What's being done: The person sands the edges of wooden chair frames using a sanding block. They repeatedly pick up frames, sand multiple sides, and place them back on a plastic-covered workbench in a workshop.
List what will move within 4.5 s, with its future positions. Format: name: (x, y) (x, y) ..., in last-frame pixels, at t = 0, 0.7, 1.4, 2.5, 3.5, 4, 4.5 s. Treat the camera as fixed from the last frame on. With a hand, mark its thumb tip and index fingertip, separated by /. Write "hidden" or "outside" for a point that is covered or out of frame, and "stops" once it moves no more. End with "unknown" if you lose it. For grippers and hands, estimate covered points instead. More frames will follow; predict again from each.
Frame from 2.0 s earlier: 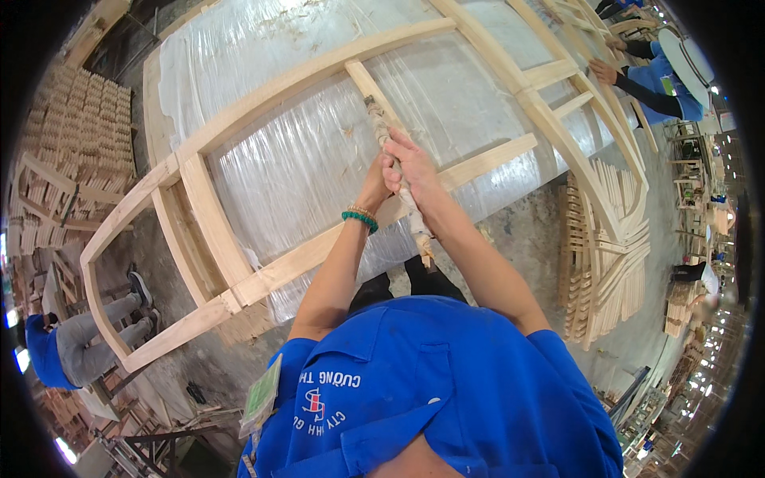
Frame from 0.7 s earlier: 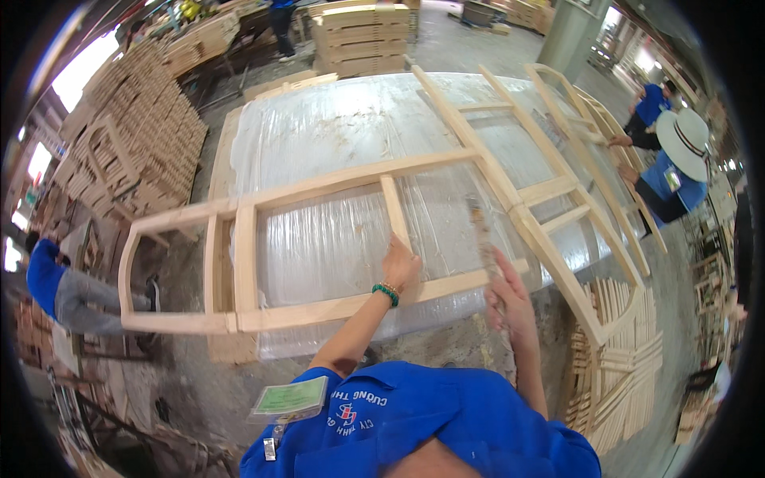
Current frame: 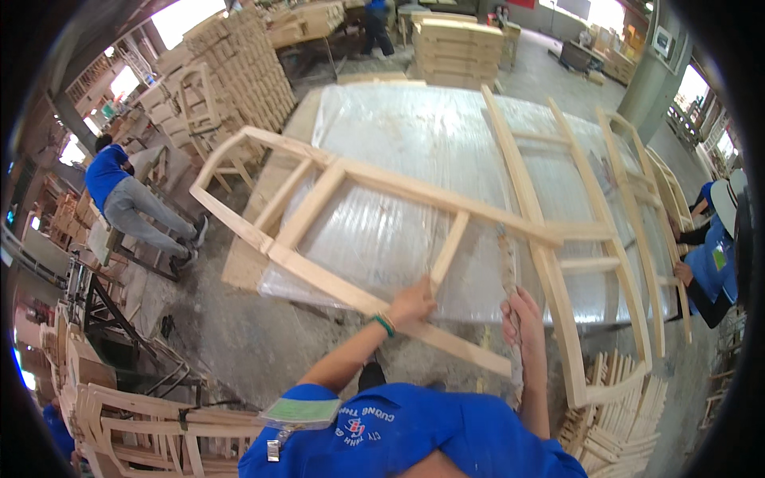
wooden chair back frame: (311, 209) (292, 186) (303, 197) (298, 207) (299, 273) (317, 246) (293, 226)
cloth-wrapped scraping tool: (512, 308) (544, 284) (442, 359) (435, 386) (427, 355) (385, 327) (375, 323)
left hand: (435, 302)/(428, 275) (339, 299)/(340, 282) (346, 285)/(343, 300) (349, 278)/(346, 292) (269, 323)/(249, 316) (265, 327)/(237, 332) (265, 328)/(238, 334)
right hand: (516, 296)/(512, 285) (547, 299)/(541, 282) (439, 352)/(428, 339) (442, 382)/(430, 373) (443, 360)/(422, 345) (397, 322)/(369, 348) (385, 321)/(358, 347)

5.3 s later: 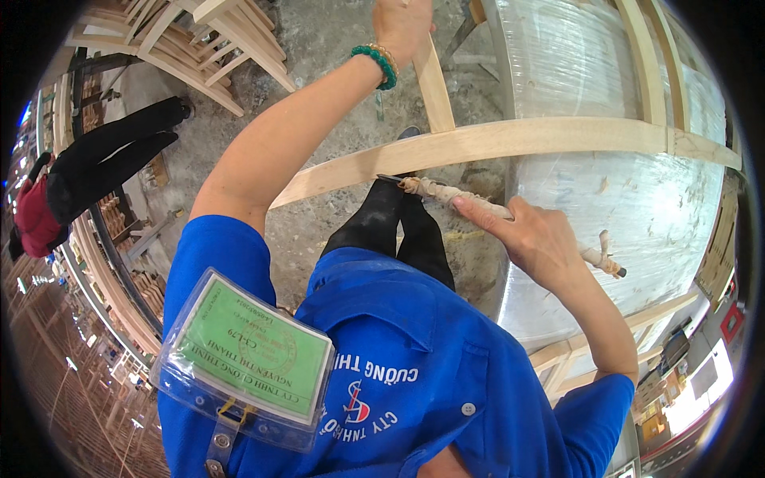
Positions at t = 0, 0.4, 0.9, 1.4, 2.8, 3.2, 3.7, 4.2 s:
wooden chair back frame: (642, 60) (644, 63) (654, 84) (657, 63) (676, 84) (672, 81) (670, 84) (652, 63)
cloth-wrapped scraping tool: (504, 215) (493, 212) (451, 241) (539, 252) (547, 171) (516, 207) (498, 172) (558, 232)
left hand: outside outside (430, 1)/outside (464, 48)/outside (554, 163)/(573, 126) (533, 158)/(556, 116) (531, 154)/(558, 119) (494, 128)/(524, 89)
right hand: (511, 226)/(460, 202) (495, 226)/(445, 202) (431, 248)/(396, 231) (592, 260)/(596, 238) (615, 194)/(621, 185) (578, 212)/(587, 191) (574, 186)/(581, 172) (590, 246)/(609, 225)

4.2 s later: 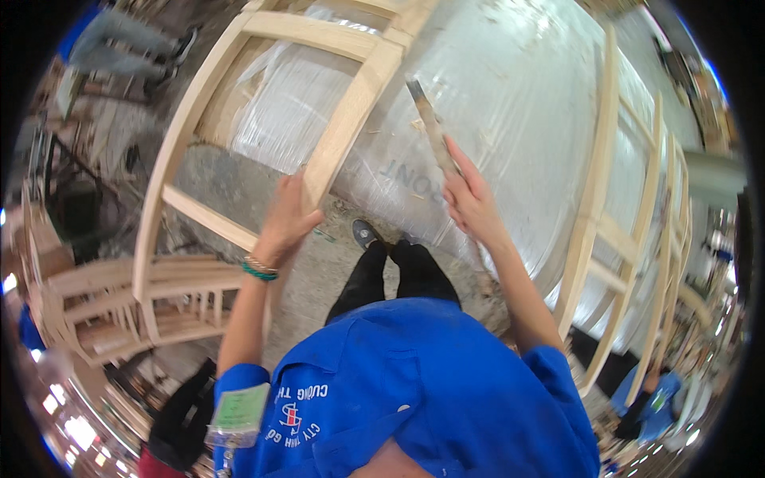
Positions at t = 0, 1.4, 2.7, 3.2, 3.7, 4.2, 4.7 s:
wooden chair back frame: (313, 33) (333, 59) (337, 8) (409, 27) (653, 152) (618, 234) (632, 161)
cloth-wrapped scraping tool: (452, 185) (406, 130) (468, 106) stops
left hand: (322, 211)/(307, 169) (202, 211)/(187, 212) (188, 243)/(188, 232) (266, 315)/(260, 296) (524, 307)/(518, 296) (570, 392)/(557, 384) outside
right hand: (448, 177)/(445, 143) (412, 130)/(373, 140) (357, 168)/(364, 166) (474, 233)/(481, 221) (626, 306)/(626, 297) (683, 216)/(681, 195) (217, 275)/(214, 240)

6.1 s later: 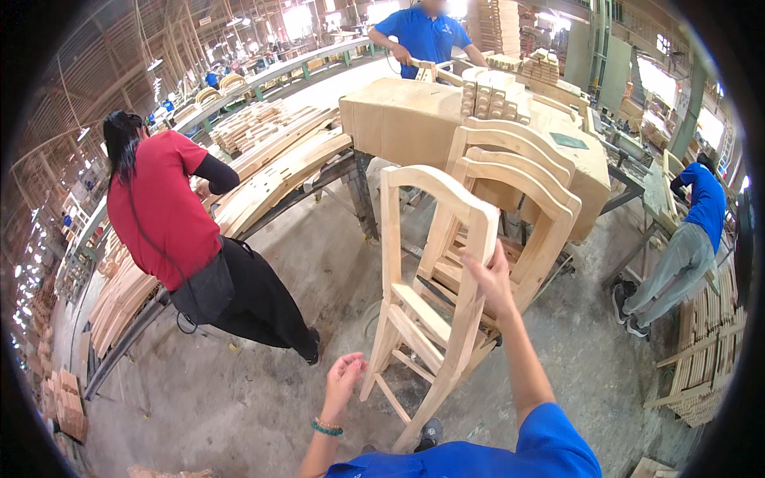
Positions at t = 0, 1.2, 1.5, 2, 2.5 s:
wooden chair back frame: (421, 313) (451, 462) outside outside hidden
left hand: (356, 361)/(359, 355) outside outside outside outside
right hand: (467, 259)/(475, 242) (466, 473)/(453, 447) outside unknown

